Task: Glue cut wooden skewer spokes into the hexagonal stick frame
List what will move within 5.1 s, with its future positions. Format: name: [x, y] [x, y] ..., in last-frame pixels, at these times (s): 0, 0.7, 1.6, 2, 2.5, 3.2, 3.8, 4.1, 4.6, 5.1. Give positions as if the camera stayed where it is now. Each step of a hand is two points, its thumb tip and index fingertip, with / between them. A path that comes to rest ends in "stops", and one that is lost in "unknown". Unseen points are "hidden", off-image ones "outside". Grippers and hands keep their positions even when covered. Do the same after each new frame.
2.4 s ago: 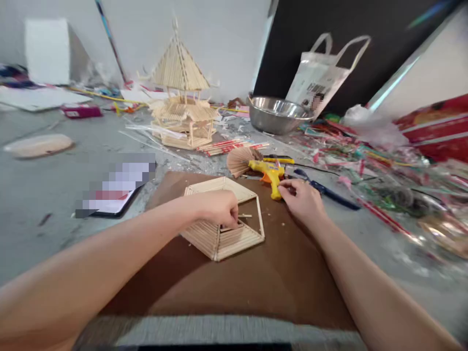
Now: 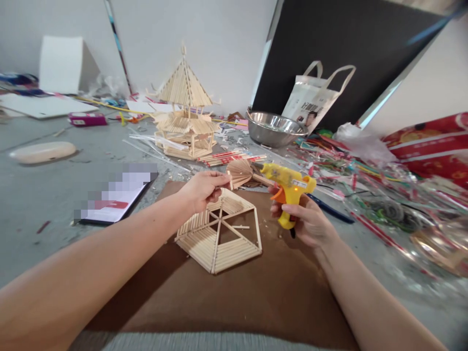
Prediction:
yellow hot glue gun: [292, 185] [286, 206] [285, 207] [284, 208] [285, 208] [293, 201] [293, 197] stops
short wooden stick piece: [230, 181] [230, 180] [232, 180] [232, 181] [233, 180] [236, 185] [238, 195] stops
left hand: [232, 179]/[228, 183] [231, 176]/[229, 182] [233, 177]/[231, 184] [233, 178]/[231, 184] [233, 178]/[231, 183] [237, 183]/[235, 188] [243, 190]/[241, 194] stops
right hand: [284, 206]/[280, 193] [269, 215]/[271, 207] [267, 217]/[268, 209] [266, 218]/[268, 210] [266, 218]/[268, 210] [272, 207]/[275, 203] [277, 203]/[279, 204] stops

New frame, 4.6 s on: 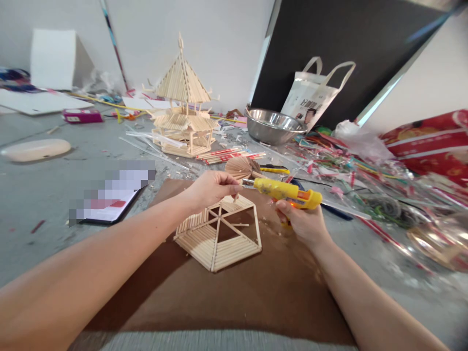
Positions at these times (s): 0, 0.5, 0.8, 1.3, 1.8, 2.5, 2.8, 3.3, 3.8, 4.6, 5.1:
yellow hot glue gun: [292, 194] [292, 194] [291, 193] [278, 182] [275, 176] [268, 181] stops
short wooden stick piece: [237, 192] [236, 191] [235, 188] [231, 221] [231, 225] [228, 236] stops
left hand: [243, 189]/[240, 193] [240, 188]/[239, 193] [239, 185]/[236, 192] [240, 217]/[234, 218] [236, 225]/[232, 227] [234, 235]/[231, 235] [233, 235]/[231, 236] stops
right hand: [277, 200]/[279, 198] [276, 200]/[278, 200] [276, 199]/[277, 200] [276, 190]/[275, 192] [274, 194]/[280, 185] [273, 194]/[274, 189] stops

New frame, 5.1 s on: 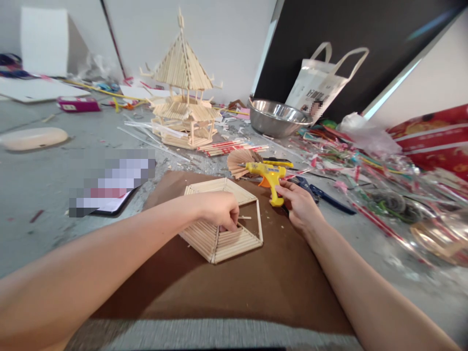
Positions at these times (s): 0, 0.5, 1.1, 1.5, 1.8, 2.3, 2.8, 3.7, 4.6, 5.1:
short wooden stick piece: [244, 217] [244, 217] [244, 217] [244, 217] [244, 217] [244, 217] [244, 217] [246, 222] [234, 235] [231, 222]
left hand: [235, 230]/[231, 231] [235, 230]/[231, 232] [235, 230]/[232, 231] [233, 229]/[233, 231] [234, 227]/[233, 231] [212, 173]/[208, 175] [221, 185]/[215, 185] [245, 220]/[237, 221] [234, 237]/[230, 237] [229, 220]/[225, 222]
right hand: [276, 188]/[279, 183] [275, 188]/[278, 184] [275, 188]/[279, 183] [276, 188]/[279, 184] [275, 188]/[279, 184] [275, 186]/[279, 183] [272, 187]/[274, 181] [272, 192]/[269, 190] stops

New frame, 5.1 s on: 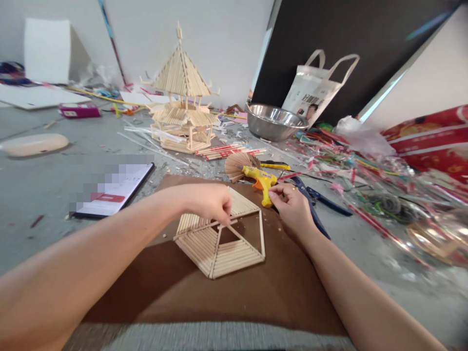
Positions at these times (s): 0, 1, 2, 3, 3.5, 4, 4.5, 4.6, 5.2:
short wooden stick piece: [228, 224] [204, 184] [204, 184] [204, 184] [204, 184] [204, 184] [204, 184] [204, 184] hidden
red and clear chopstick wrapper: hidden hidden [266, 156] [271, 201] [262, 190] [221, 161] [201, 161] [203, 161] hidden
long wooden stick: hidden hidden [271, 153] [281, 202] [271, 189] [295, 172] [285, 171] [280, 173] [256, 184]
long wooden stick: hidden hidden [273, 156] [283, 206] [272, 193] [296, 175] [286, 174] [281, 176] [240, 180]
left hand: [227, 222]/[223, 224] [217, 163]/[216, 160] [228, 177]/[226, 179] [242, 213]/[230, 223] [233, 203]/[225, 211] [185, 162]/[182, 173] [174, 158]/[170, 153] [180, 159]/[171, 148] [217, 189]/[213, 191]
right hand: [271, 193]/[269, 193] [274, 192]/[271, 198] [286, 188]/[276, 187] [269, 200]/[254, 204] [309, 180]/[301, 189] [331, 182]/[330, 182] [319, 179]/[316, 179] [313, 180]/[309, 178] [293, 184]/[287, 184]

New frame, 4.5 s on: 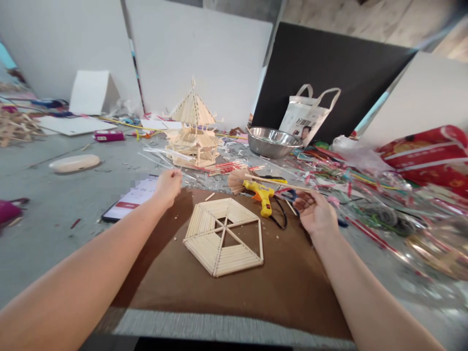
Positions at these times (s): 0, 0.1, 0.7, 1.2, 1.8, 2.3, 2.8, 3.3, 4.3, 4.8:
long wooden stick: [280, 184] [275, 186] [254, 194] [258, 195] [253, 192] [221, 165] [232, 165] [262, 206] [266, 188] [264, 195]
long wooden stick: [280, 186] [275, 188] [240, 190] [209, 183] [204, 186] stops
blue pipe cutter: [304, 204] [304, 204] [304, 204] hidden hidden [300, 205] [346, 178] [304, 185] [293, 191] [310, 191]
left hand: [185, 173]/[182, 169] [190, 174]/[182, 165] [221, 199]/[218, 201] [198, 183]/[196, 178] [222, 203]/[225, 201] [206, 181]/[205, 185] [218, 184]/[216, 191] [237, 212]/[234, 218] [247, 211]/[242, 223] [243, 210]/[242, 220]
right hand: [310, 191]/[306, 191] [304, 191]/[301, 190] [285, 195]/[280, 195] [293, 191]/[289, 195] [293, 191]/[282, 194] [299, 214]/[303, 207] [323, 189]/[331, 187] [299, 196]/[300, 188] [295, 205]/[280, 198] [291, 195]/[289, 192]

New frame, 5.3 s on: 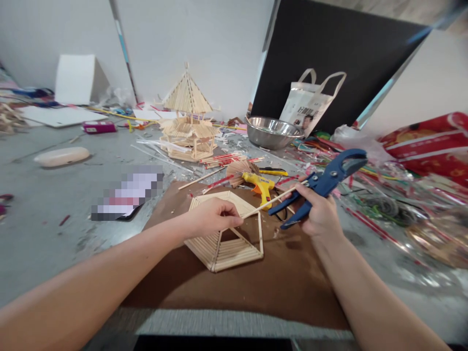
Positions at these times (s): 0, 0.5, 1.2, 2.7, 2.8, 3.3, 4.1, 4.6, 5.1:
long wooden stick: [272, 201] [266, 217] [265, 230] [266, 197] [257, 167] [273, 151] [290, 175] [289, 174] [279, 171]
blue pipe cutter: [323, 182] [343, 181] [333, 179] [337, 182] [331, 182] [268, 195] [253, 207] stops
left hand: [242, 222]/[236, 227] [237, 231]/[230, 234] [238, 237]/[229, 236] [237, 213]/[231, 218] [232, 194]/[228, 203] [235, 192]/[234, 200] [237, 205]/[235, 212] stops
right hand: [295, 187]/[300, 183] [323, 180]/[324, 176] [310, 183]/[314, 181] [305, 187]/[313, 176] [300, 190]/[310, 175] [269, 209]/[267, 185] [260, 223]/[253, 200] [260, 223]/[254, 205] [261, 224]/[258, 213]

